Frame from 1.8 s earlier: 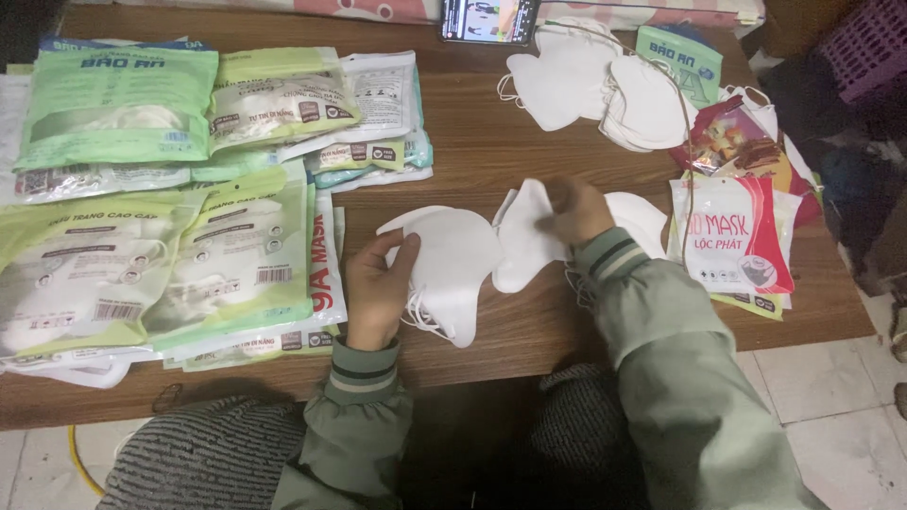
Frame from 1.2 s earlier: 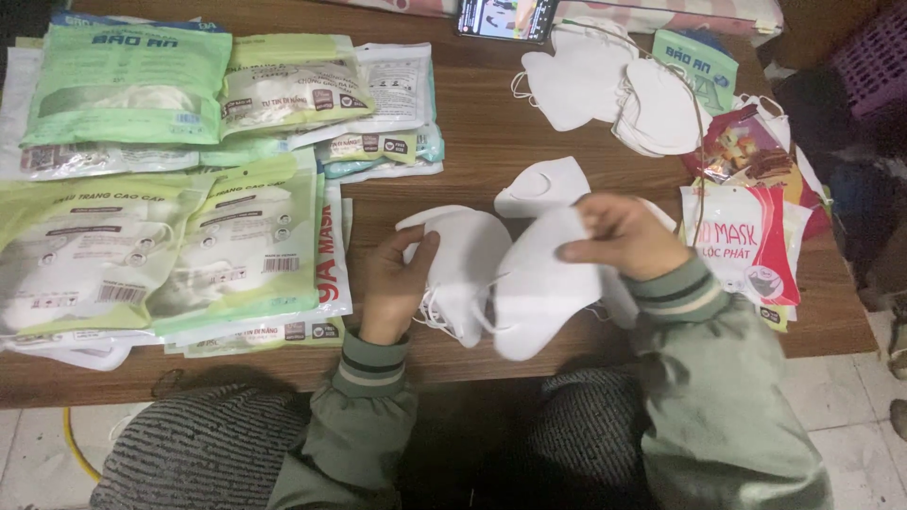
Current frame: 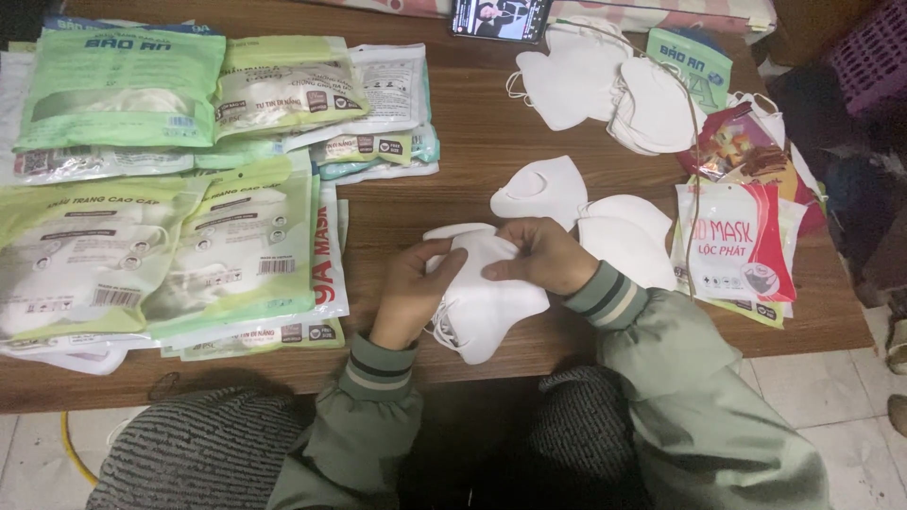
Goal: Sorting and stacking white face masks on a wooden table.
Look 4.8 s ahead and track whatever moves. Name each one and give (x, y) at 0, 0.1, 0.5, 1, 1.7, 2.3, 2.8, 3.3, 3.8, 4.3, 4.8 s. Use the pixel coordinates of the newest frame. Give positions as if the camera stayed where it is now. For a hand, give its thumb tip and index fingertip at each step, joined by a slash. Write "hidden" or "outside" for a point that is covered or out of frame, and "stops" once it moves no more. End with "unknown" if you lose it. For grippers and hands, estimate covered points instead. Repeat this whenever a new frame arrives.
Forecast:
stack of white face masks: (473, 290) (473, 290) (474, 283) (472, 286) (470, 288) (474, 291) (477, 292) (474, 282) (429, 260) (432, 263) (440, 269)
white face mask: (543, 191) (543, 191) (540, 192) (541, 193) (558, 248) (488, 291) (487, 292) hidden hidden hidden hidden
left hand: (462, 253)/(459, 248) (456, 251)/(454, 246) (446, 243)/(440, 240) (445, 247)/(442, 242) (452, 242)/(458, 233) (449, 239)/(464, 234) (450, 238)/(469, 239) (444, 238)/(443, 216) (396, 234)/(391, 206) (406, 236)/(410, 217) (424, 241)/(431, 229)
right hand: (486, 276)/(492, 259) (486, 266)/(488, 245) (557, 196)/(582, 179) (555, 205)/(569, 193) (566, 219)/(567, 205) (490, 270)/(498, 261) (483, 271)/(494, 265) (481, 268)/(484, 229) (460, 249)/(463, 244) (480, 259)/(482, 242) (500, 241)/(525, 185)

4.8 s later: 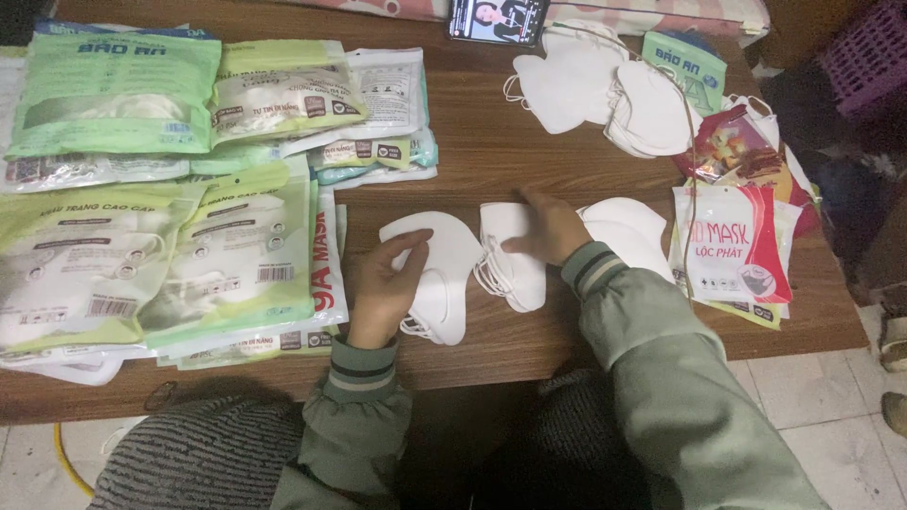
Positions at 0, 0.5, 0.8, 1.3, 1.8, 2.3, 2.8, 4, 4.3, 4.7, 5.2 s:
white face mask: (513, 252) (516, 250) (531, 239) (476, 289) hidden hidden hidden hidden hidden hidden hidden
white face mask: hidden hidden hidden (519, 236) (519, 236) (516, 249) (535, 246) (465, 274) hidden hidden hidden
left hand: (422, 245)/(428, 232) (429, 244)/(436, 236) (426, 239)/(431, 234) (453, 249)/(453, 250) (418, 241)/(424, 244) (417, 236)/(424, 242) (415, 236)/(419, 240) (416, 236)/(428, 241) (417, 234)/(423, 239) (412, 234)/(423, 239) (409, 236)/(420, 241)
right hand: (498, 244)/(522, 188) (518, 214)/(520, 194) (536, 207)/(540, 198) (470, 255)/(471, 248) (503, 231)/(523, 190) (509, 240)/(530, 189) (537, 207)/(542, 199) (488, 223)/(490, 221) (513, 240)/(531, 194) (513, 240)/(529, 200) (506, 240)/(526, 195)

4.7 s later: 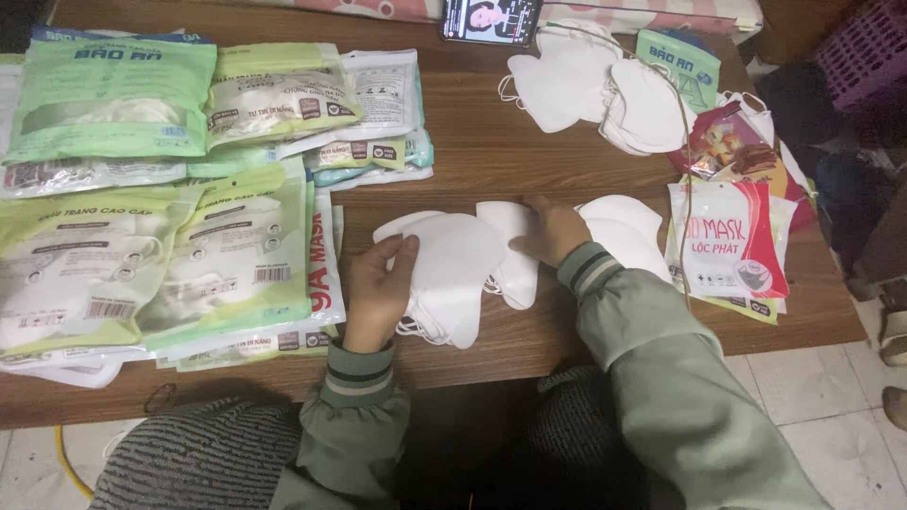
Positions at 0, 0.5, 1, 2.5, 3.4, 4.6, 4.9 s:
white face mask: (512, 251) (513, 251) (524, 237) (467, 274) hidden hidden hidden
white face mask: hidden hidden hidden hidden (511, 248) (530, 205) (527, 217)
right hand: (511, 241)/(527, 200) (504, 240)/(523, 195) (519, 215)/(527, 203) (480, 234)/(481, 225) (517, 228)/(534, 208) (547, 187)/(554, 178) (542, 196)/(544, 187)

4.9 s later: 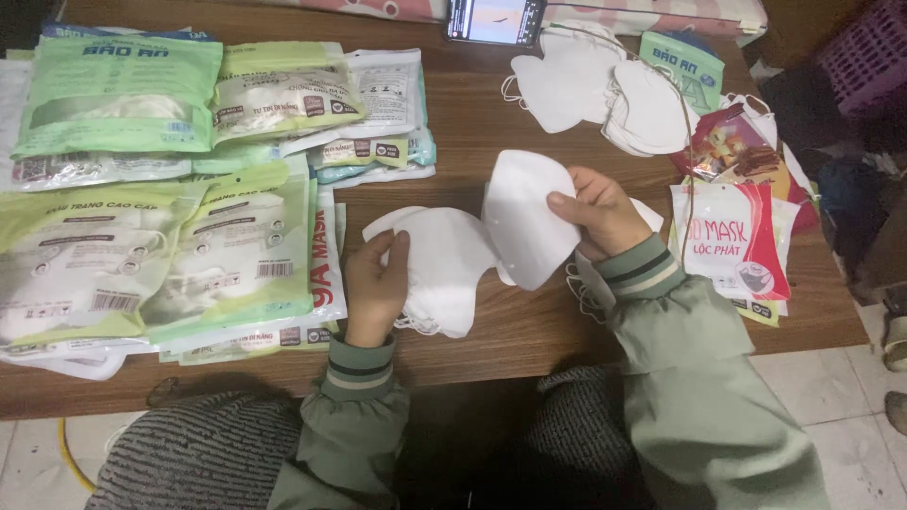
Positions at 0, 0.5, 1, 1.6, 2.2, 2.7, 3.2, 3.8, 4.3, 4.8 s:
stack of white face masks: (439, 266) (431, 266) (445, 277) (455, 280) (441, 270) (454, 279) (448, 278) (457, 277) stops
white face mask: (530, 217) (540, 265) (473, 280) (471, 283) hidden hidden hidden hidden hidden hidden
white face mask: hidden (502, 216) (502, 216) (502, 216) (502, 216) (507, 226) hidden (415, 284) (431, 279) hidden
left hand: (402, 233)/(416, 239) (408, 240)/(413, 244) (421, 236)/(437, 240) (436, 240)/(444, 243) (414, 235)/(425, 239) (431, 241)/(425, 245) (425, 237)/(438, 238) (415, 231)/(429, 230) (415, 239)/(425, 231) (435, 241)/(387, 204)
right hand: (545, 196)/(547, 188) (539, 217)/(535, 204) (482, 243)/(483, 237) (471, 245)/(473, 241) (514, 234)/(541, 203) (517, 230)/(524, 209) (522, 227)/(531, 196) (477, 263)/(492, 226) (449, 270)/(473, 217) (462, 256)/(480, 209)

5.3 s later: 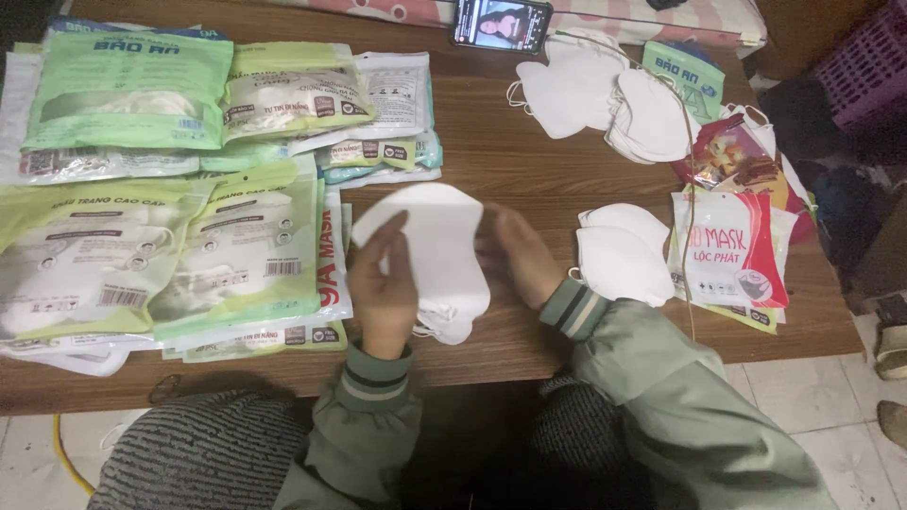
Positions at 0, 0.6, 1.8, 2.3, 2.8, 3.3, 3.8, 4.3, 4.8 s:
stack of white face masks: (435, 258) (431, 256) (442, 277) (438, 281) (453, 280) (450, 281) (447, 277) (448, 284) (457, 280)
white face mask: hidden hidden (516, 233) (496, 265) (461, 280) hidden hidden hidden hidden
white face mask: hidden hidden hidden hidden (513, 233) (513, 233) (531, 218) (481, 272) (468, 279)
left hand: (398, 240)/(403, 218) (387, 238)/(387, 216) (426, 250)/(434, 235) (431, 235)/(438, 234) (429, 241)/(431, 247) (423, 243)/(424, 248) (417, 239)/(422, 244) (423, 238)/(436, 246) (428, 237)/(441, 245)
right hand: (499, 213)/(480, 207) (470, 293)/(464, 255) (531, 203)/(540, 190) (507, 224)/(504, 218) (491, 226)/(491, 223) (507, 231)/(537, 185) (551, 181)/(565, 173) (489, 234)/(491, 228) (481, 238)/(481, 234)

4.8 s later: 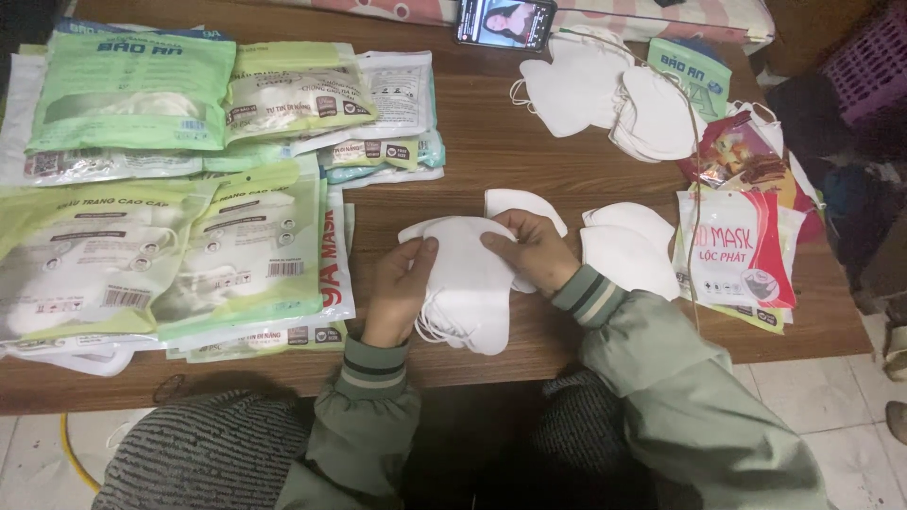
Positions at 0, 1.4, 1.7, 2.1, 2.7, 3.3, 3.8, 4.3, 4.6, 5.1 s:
white face mask: (520, 211) (515, 235) (517, 236) (527, 237) (475, 280) (476, 286) hidden hidden hidden hidden
white face mask: hidden hidden hidden hidden (518, 217) (518, 217) (518, 217) (518, 238) (539, 213) (479, 271)
right hand: (483, 237)/(483, 233) (535, 221)/(536, 190) (541, 206)/(543, 201) (545, 200)/(549, 192) (493, 239)/(494, 231) (487, 239)/(488, 234) (514, 239)/(540, 191) (531, 216)/(538, 191) (562, 179)/(569, 174) (493, 232)/(493, 226)

